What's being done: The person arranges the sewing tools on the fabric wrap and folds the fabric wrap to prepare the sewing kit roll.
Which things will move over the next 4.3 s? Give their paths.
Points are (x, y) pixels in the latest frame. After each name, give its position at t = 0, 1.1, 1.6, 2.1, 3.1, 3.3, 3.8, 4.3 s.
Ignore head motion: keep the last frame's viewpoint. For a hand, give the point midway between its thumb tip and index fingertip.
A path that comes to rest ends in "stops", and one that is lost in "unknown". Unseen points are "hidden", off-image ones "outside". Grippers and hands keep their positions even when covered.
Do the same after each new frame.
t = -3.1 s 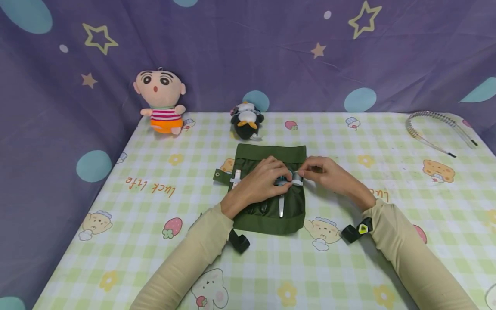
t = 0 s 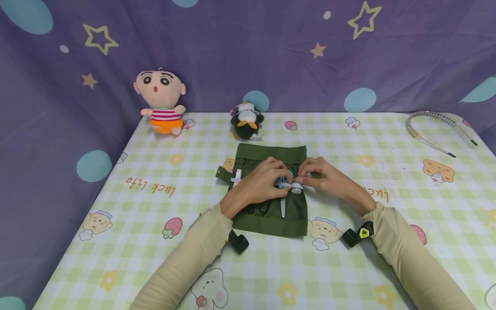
green fabric tool wrap: (270, 189) (270, 189) (270, 189) (267, 190) (267, 190) (267, 190) (276, 191) (284, 187)
small grey thread spool: (297, 187) (296, 186) (296, 186) (296, 186) (296, 186) (298, 188) (303, 196) (305, 203)
left hand: (285, 187) (253, 180) (233, 194) (217, 210) (217, 222) (215, 220) (217, 203) (226, 177)
right hand: (293, 183) (300, 165) (304, 157) (303, 149) (297, 147) (301, 150) (318, 160) (334, 180)

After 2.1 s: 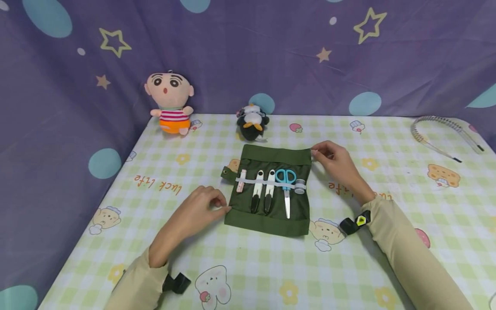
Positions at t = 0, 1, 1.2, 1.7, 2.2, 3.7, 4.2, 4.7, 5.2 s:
green fabric tool wrap: (271, 190) (271, 190) (272, 190) (280, 191) (288, 187) (290, 184) (290, 185) (290, 184) (290, 180)
small grey thread spool: (300, 187) (300, 187) (301, 189) (306, 197) (308, 204) (291, 207) (291, 207) (291, 206) (291, 202)
left hand: (222, 209) (222, 220) (220, 218) (222, 202) (231, 176) (249, 159) (252, 209) (245, 213) (244, 204)
right hand: (307, 151) (301, 149) (305, 151) (322, 162) (338, 182) (329, 218) (328, 217) (328, 217) (330, 212)

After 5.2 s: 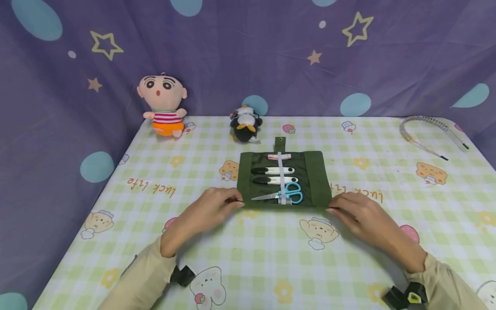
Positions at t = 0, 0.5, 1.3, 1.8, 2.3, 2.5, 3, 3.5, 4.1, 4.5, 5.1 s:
green fabric tool wrap: (283, 180) (283, 178) (282, 177) (283, 177) (283, 177) (282, 177) (282, 177) (282, 176) (282, 173) (282, 170) (281, 169)
left hand: (238, 205) (237, 197) (237, 187) (238, 182) (239, 182) (240, 182) (243, 188) (244, 194) (241, 188) (239, 177) (240, 164)
right hand: (322, 210) (323, 202) (320, 186) (316, 183) (315, 182) (315, 181) (306, 195) (307, 193) (310, 189) (311, 178) (309, 166)

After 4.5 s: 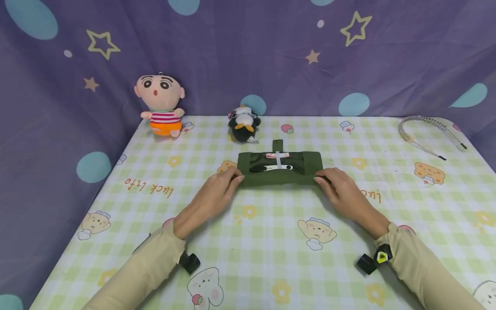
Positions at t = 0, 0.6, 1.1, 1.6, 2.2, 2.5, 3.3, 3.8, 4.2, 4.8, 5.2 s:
left hand: (237, 177) (238, 164) (238, 169) (236, 164) stops
right hand: (309, 178) (307, 166) (306, 163) (307, 163) (307, 162) (307, 162) (307, 165) (307, 161) (307, 161) (308, 160) (304, 158)

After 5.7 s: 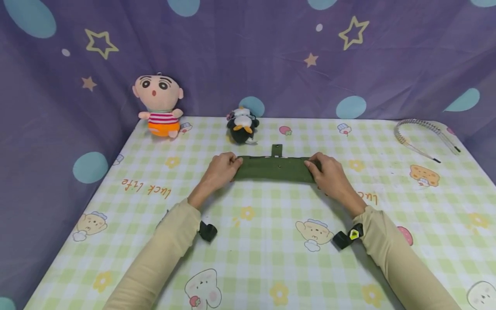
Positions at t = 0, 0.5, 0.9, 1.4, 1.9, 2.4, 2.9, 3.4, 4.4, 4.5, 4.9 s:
left hand: (234, 164) (235, 163) (235, 163) (235, 163) (236, 163) (235, 163) (235, 163) (234, 163) (256, 162) stops
right hand: (300, 162) (299, 158) (280, 146) (272, 144) (273, 144) (272, 147) (271, 154) (273, 163) stops

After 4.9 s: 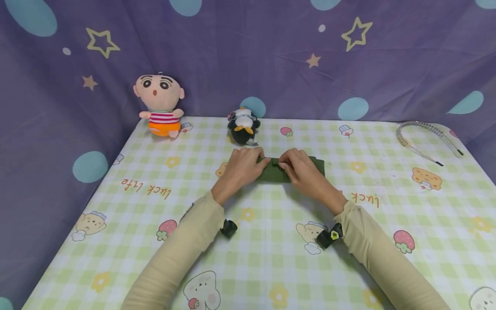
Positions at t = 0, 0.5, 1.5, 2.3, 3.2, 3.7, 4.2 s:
right hand: (274, 164) (274, 166) (276, 176) (274, 167) (275, 174) (274, 169) (273, 175)

